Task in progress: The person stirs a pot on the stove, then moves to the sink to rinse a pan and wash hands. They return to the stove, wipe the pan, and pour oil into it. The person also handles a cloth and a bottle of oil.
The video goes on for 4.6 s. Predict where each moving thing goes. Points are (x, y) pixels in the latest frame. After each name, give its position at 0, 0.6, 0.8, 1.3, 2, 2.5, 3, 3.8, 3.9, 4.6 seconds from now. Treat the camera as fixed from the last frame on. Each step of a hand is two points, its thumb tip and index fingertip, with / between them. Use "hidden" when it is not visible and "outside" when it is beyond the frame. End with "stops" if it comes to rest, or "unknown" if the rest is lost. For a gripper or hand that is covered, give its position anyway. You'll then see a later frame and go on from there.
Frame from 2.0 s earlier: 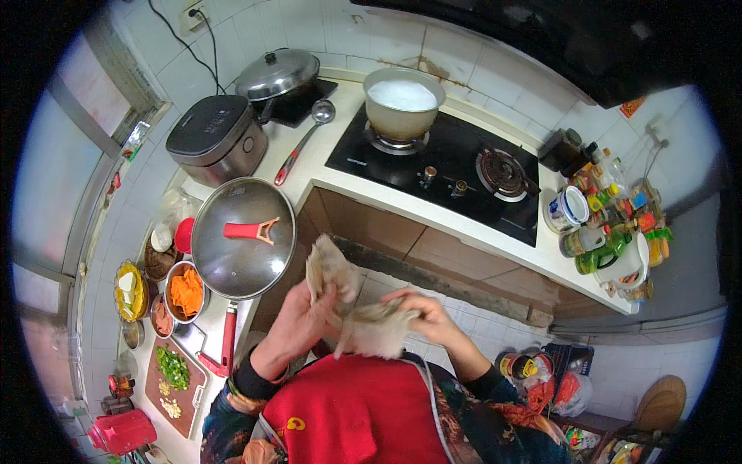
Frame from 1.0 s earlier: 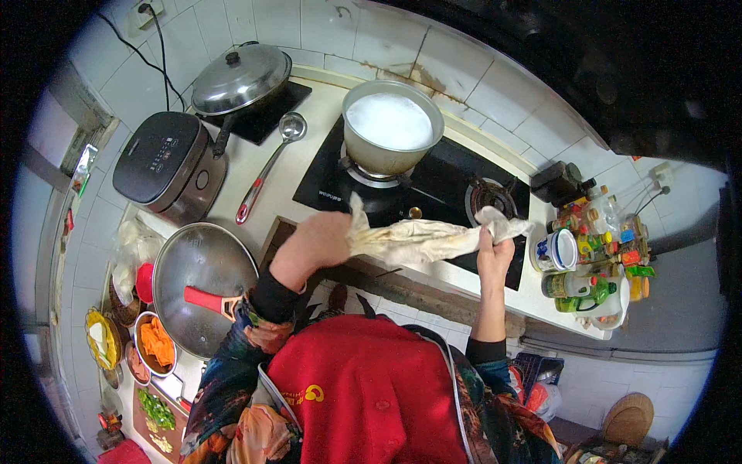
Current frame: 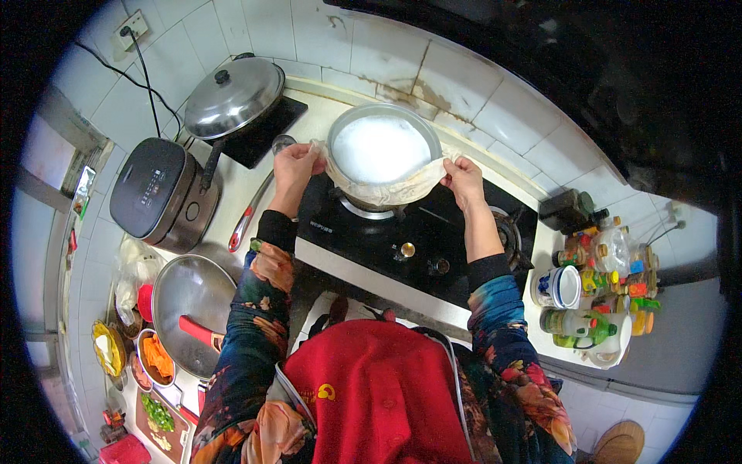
off-white cloth: (385, 191) (383, 196) (382, 202) (424, 216) (513, 273) (523, 279) (483, 283) (99, 382) (100, 379) (102, 356)
aluminium pot of white liquid: (383, 153) (382, 152) (381, 155) (423, 161) (517, 227) (517, 241) stops
left hand: (318, 147)/(317, 148) (328, 144)/(323, 154) (329, 150)/(325, 157) (373, 160)/(368, 164) (489, 225)/(483, 226) (498, 234)/(491, 236) (485, 323)/(480, 302) (83, 388)/(84, 387) (81, 384)/(81, 384) (134, 348)/(134, 338)
right hand: (444, 159)/(447, 165) (438, 154)/(444, 158) (438, 153)/(441, 156) (480, 161)/(481, 163) (560, 227)/(558, 227) (575, 249)/(573, 248) (489, 320)/(491, 309) (220, 341)/(204, 302) (221, 342)/(203, 302) (222, 351)/(195, 313)

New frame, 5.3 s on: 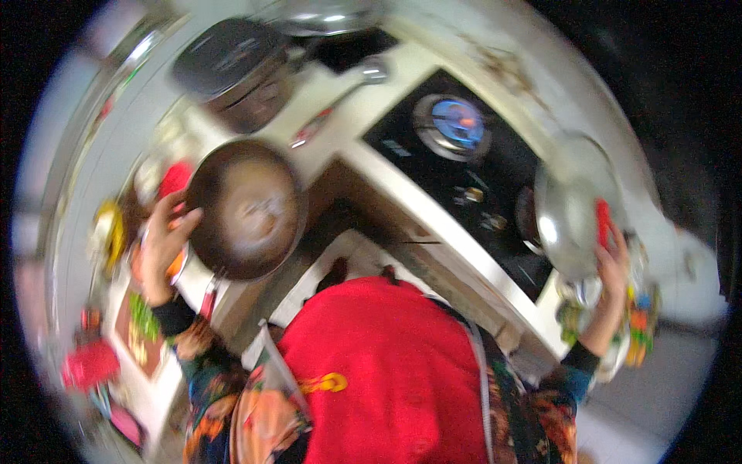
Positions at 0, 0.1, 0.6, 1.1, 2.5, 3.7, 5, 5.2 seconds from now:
dark wok with red handle: (246, 209) (246, 209) (250, 209) (250, 215) outside outside (128, 440) (128, 439)
brown dishrag: hidden hidden hidden hidden hidden (120, 416) (121, 427) (137, 447)
left hand: (193, 215)/(181, 193) (203, 240)/(181, 219) (223, 313)/(218, 306) (231, 318)/(226, 315) outside outside outside outside
right hand: (597, 247)/(609, 222) (601, 250)/(609, 226) (600, 246)/(603, 227) (602, 229)/(612, 224) (159, 401)/(156, 399) (111, 417)/(99, 405) (119, 421)/(113, 417) (142, 444)/(141, 444)

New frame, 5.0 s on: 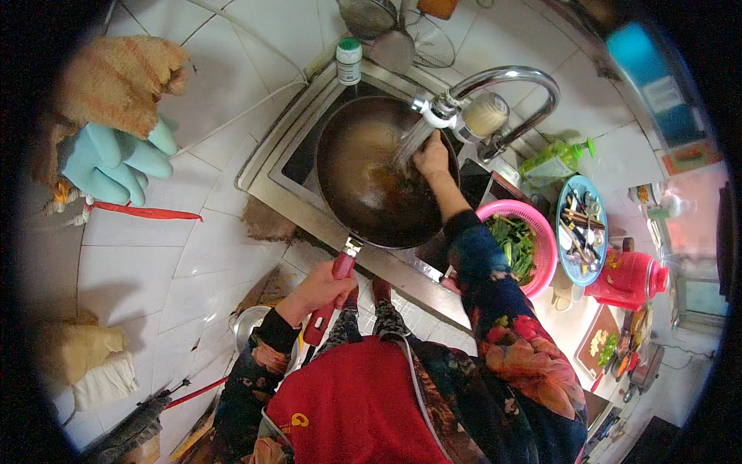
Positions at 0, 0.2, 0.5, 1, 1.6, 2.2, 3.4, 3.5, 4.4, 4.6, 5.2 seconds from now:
dark wok with red handle: (386, 172) (386, 171) (396, 177) (389, 178) (356, 151) (392, 136) (343, 140) (333, 140) (286, 188) (342, 213) (607, 391)
brown dishrag: (417, 160) (359, 189) (399, 153) (382, 136) (451, 186) (457, 182) hidden hidden (463, 219) hidden hidden
chrome faucet lever: hidden hidden hidden hidden (497, 122) (497, 122) (488, 111) (493, 111) (512, 140) hidden hidden
left hand: (356, 282)/(350, 285) (354, 279)/(350, 280) (358, 287)/(352, 286) (359, 292)/(355, 289) (323, 265)/(318, 264) (349, 225)/(343, 230) (331, 270)/(327, 267) (321, 274)/(316, 270) (288, 329)/(283, 325) (312, 359)/(308, 351) (530, 432)/(530, 424)
right hand: (414, 148)/(426, 134) (367, 207)/(357, 196) (404, 152)/(401, 145) (388, 138)/(390, 120) (458, 189)/(454, 174) (469, 179)/(467, 172) (472, 118)/(480, 110) (475, 119)/(479, 115) (510, 307)/(514, 297) (505, 368)/(513, 359) (489, 443)/(499, 436)

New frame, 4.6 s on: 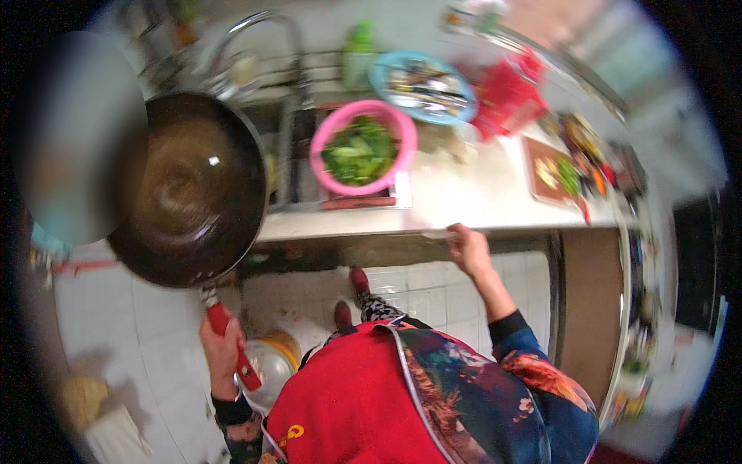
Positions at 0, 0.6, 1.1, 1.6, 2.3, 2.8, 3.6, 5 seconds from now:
dark wok with red handle: (185, 189) (596, 203) (636, 261) (636, 249) (658, 251) (653, 250) stops
left hand: (234, 321)/(228, 316) (517, 279)/(511, 271) (602, 275)/(600, 274) (605, 246)/(606, 241) (644, 259)/(643, 257) (641, 259)/(641, 258) (642, 256)/(639, 259) (623, 234)/(621, 235)
right hand: (451, 244)/(451, 231) (522, 336)/(528, 323) (517, 368)/(524, 364) (540, 357)/(537, 355) (565, 353)/(562, 352) (555, 354)/(552, 355) (581, 339)/(579, 341) (629, 252)/(629, 253)

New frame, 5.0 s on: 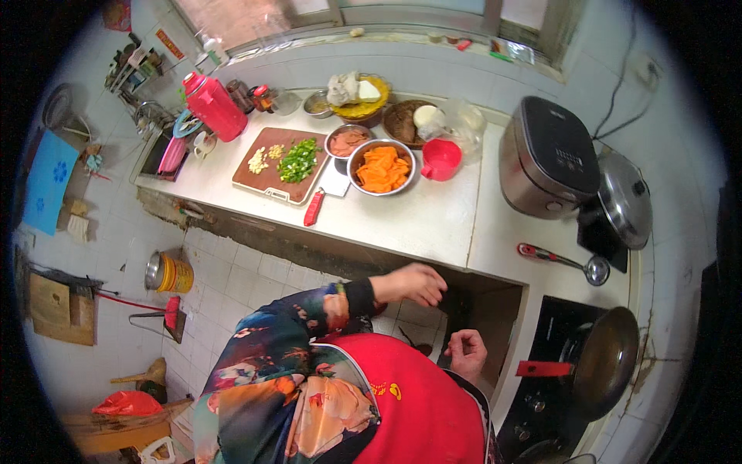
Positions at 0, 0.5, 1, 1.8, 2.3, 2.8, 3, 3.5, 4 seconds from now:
brown dishrag: hidden hidden hidden hidden hidden (180, 156) (184, 156) (194, 157) (169, 139)
left hand: (436, 283)/(443, 287) (350, 112)/(329, 89) (254, 178)/(259, 185) (170, 284)/(171, 280) (156, 273)/(158, 273) (150, 244)/(152, 245) (142, 225)/(144, 225) (140, 223)/(142, 224) (159, 177)/(161, 177)
right hand: (452, 336)/(455, 339) (422, 296)/(429, 281) (366, 251)/(362, 240) (162, 205)/(156, 203) (164, 139)/(164, 135) (181, 136)/(185, 134) (189, 142)/(192, 141) (202, 157)/(205, 155) (180, 136)/(181, 132)

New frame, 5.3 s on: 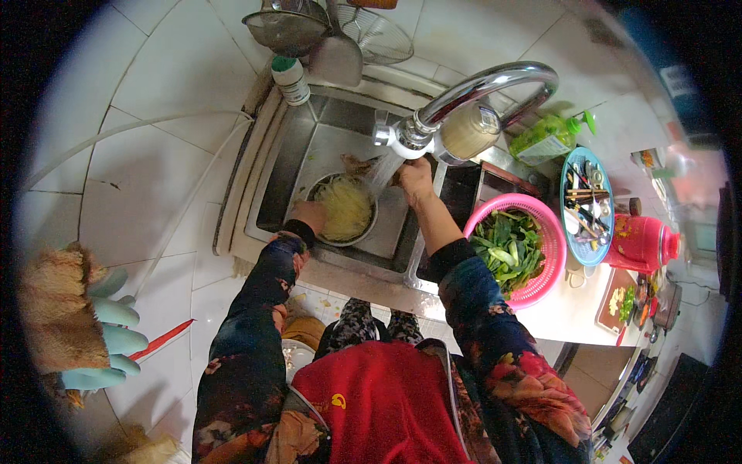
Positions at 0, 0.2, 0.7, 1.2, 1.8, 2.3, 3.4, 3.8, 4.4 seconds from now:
brown dishrag: (377, 171) (378, 171) (392, 178) (405, 183) (397, 207) (384, 213) (559, 423) (569, 454) (603, 441)
left hand: (333, 216)/(327, 208) (368, 153)/(376, 152) (403, 163)/(396, 154) (399, 161)/(415, 171) (388, 200)/(396, 198) (385, 187)/(388, 193) (564, 420)/(564, 420) (581, 410)/(584, 404) (634, 383)/(631, 377)
right hand: (396, 162)/(394, 155) (388, 156)/(384, 154) (408, 156)/(390, 157) (404, 169)/(394, 176) (454, 111)/(458, 99) (426, 176)/(430, 159) (549, 422)/(553, 415) (570, 460)/(572, 455) (606, 444)/(607, 441)

